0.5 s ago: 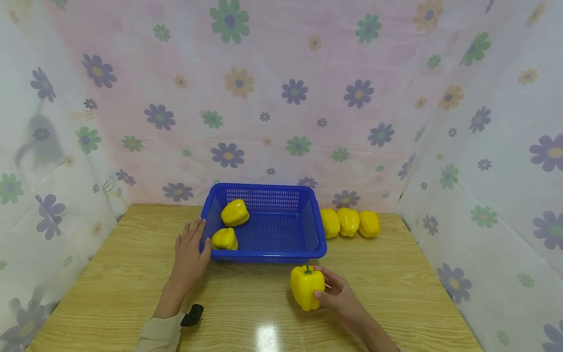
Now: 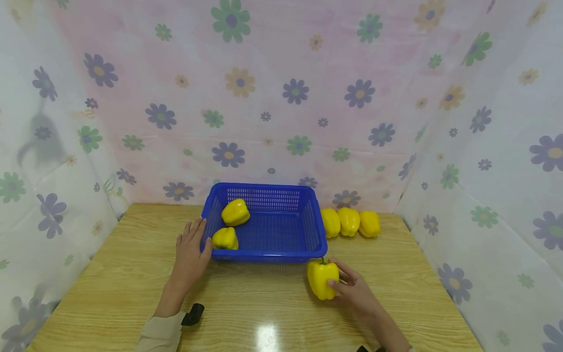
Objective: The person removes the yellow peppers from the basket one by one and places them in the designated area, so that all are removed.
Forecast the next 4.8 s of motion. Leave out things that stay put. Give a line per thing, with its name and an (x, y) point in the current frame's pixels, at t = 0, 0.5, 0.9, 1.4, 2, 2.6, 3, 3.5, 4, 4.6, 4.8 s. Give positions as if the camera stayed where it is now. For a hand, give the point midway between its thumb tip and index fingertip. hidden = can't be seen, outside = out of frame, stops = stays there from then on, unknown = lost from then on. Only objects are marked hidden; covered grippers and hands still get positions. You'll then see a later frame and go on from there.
yellow bell pepper: (323, 279) (332, 267) (337, 255) (336, 250) stops
right hand: (334, 270) (342, 258) (346, 247) (344, 241) (343, 241) (344, 241) (354, 234) (332, 222) (293, 222) (263, 226) (256, 228)

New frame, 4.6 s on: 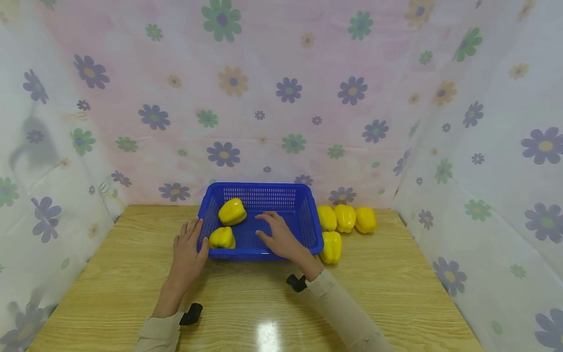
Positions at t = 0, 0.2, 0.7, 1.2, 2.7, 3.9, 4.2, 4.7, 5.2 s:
yellow bell pepper: (222, 239) (222, 239) (222, 239) (221, 239) (248, 237) stops
right hand: (259, 225) (252, 227) (236, 232) (229, 239) (249, 237) (250, 238) (250, 237) stops

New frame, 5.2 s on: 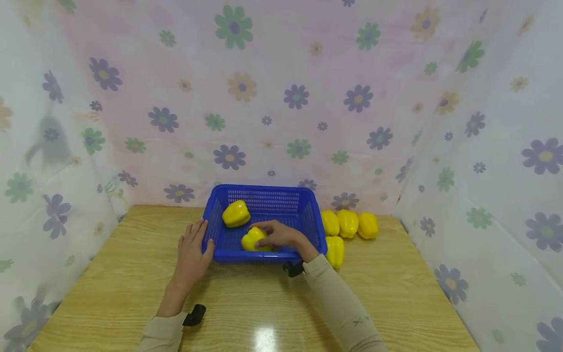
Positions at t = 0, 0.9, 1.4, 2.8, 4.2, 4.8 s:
yellow bell pepper: (255, 241) (268, 232) (277, 233) (347, 253) (358, 252) (355, 250)
right hand: (256, 236) (271, 226) (284, 230) (359, 248) (369, 243) (365, 242)

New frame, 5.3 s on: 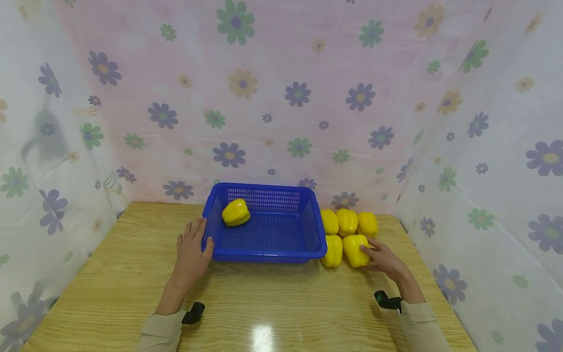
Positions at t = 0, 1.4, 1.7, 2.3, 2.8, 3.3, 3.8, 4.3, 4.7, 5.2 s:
right hand: (367, 243) (374, 237) (357, 230) (310, 235) (279, 219) (259, 200) (255, 199) (255, 209) (252, 209) (247, 208)

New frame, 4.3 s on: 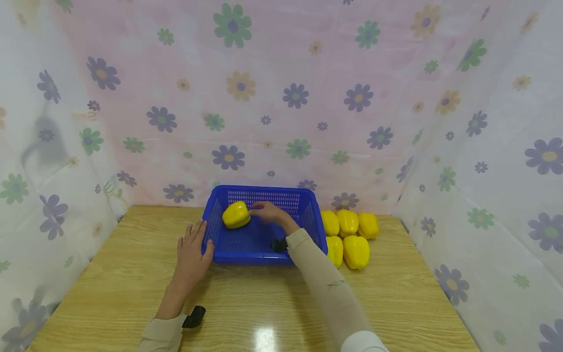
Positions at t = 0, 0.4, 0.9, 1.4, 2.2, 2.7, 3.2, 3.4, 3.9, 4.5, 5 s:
yellow bell pepper: (236, 215) (236, 215) (235, 216) (232, 217) (256, 221) (257, 221) (259, 224) (261, 224) (266, 217) (267, 217) (270, 211)
right hand: (255, 211) (252, 211) (247, 210) (242, 213) (260, 215) (258, 215) (259, 218) (261, 218) (267, 212) (269, 208) (275, 200)

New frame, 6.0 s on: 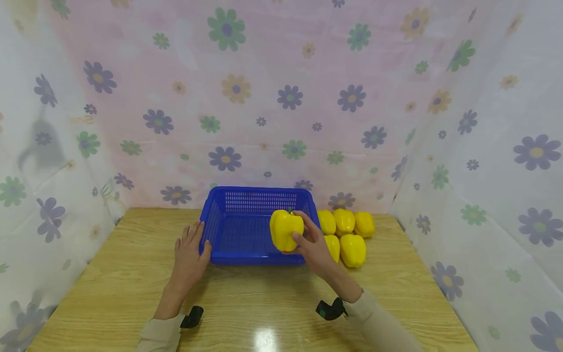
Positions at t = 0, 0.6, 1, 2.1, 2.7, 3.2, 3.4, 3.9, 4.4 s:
yellow bell pepper: (287, 231) (305, 258) (319, 279) (381, 279) (382, 265) (381, 254) (380, 252) (376, 249) (375, 248)
right hand: (297, 222) (318, 251) (332, 268) (390, 269) (391, 255) (391, 245) (390, 244) (385, 243) (384, 243)

